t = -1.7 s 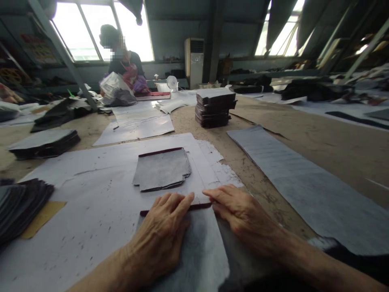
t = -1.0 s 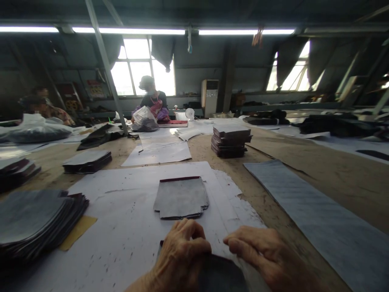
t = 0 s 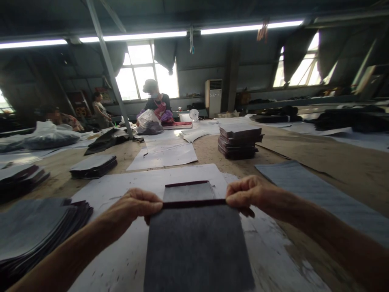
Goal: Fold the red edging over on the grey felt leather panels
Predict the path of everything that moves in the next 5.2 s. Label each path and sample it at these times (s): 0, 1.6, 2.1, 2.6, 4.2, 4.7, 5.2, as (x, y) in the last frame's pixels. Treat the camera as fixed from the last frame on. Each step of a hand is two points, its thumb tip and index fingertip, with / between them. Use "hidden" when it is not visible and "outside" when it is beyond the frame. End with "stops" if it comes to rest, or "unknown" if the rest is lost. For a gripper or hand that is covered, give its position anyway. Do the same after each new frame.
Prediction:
grey felt panel with red edging: (198, 247) hidden (188, 204) stops
grey felt panel with red edging: (359, 229) (359, 229) (359, 229) outside hidden outside outside
right hand: (227, 201)/(234, 206) (217, 177)/(220, 176) outside outside outside outside/(221, 277) (215, 255)/(204, 243)

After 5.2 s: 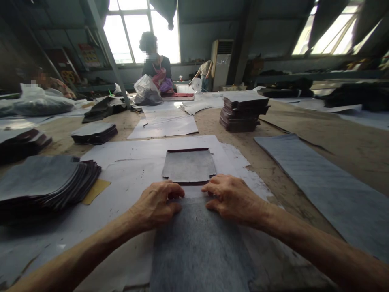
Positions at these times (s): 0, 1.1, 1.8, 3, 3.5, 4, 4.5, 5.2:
grey felt panel with red edging: (201, 245) (200, 245) (202, 254) (216, 243) (214, 240) (216, 238) (219, 241) (203, 244)
left hand: (177, 204)/(186, 199) (177, 211)/(190, 210) (176, 211)/(190, 211) (211, 201)/(220, 202) (209, 205)/(224, 201) (209, 207)/(225, 200) (208, 211)/(225, 202) (168, 204)/(185, 202)
right hand: (210, 202)/(202, 194) (211, 208)/(207, 208) (222, 203)/(209, 195) (239, 212)/(225, 203) (239, 211)/(225, 204) (237, 210)/(224, 202) (240, 207)/(226, 196) (242, 202)/(225, 194)

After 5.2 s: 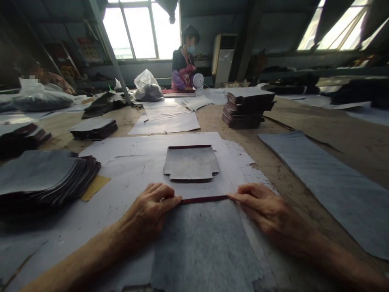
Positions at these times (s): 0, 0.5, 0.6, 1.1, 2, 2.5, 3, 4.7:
grey felt panel with red edging: (205, 243) (196, 244) (196, 244) (195, 245) (186, 238) (183, 239) (184, 243) (201, 207)
left hand: (168, 202)/(186, 200) (170, 201)/(185, 198) (167, 201)/(183, 197) (163, 204)/(177, 198) (153, 243)/(171, 221) (156, 239)/(171, 220) (154, 242)/(172, 221) (156, 187)/(156, 200)
right hand: (246, 200)/(228, 192) (199, 201)/(188, 201) (196, 204)/(187, 202) (196, 210)/(186, 205) (184, 206)/(166, 199) (184, 206)/(164, 201) (185, 203)/(163, 201) (238, 185)/(245, 199)

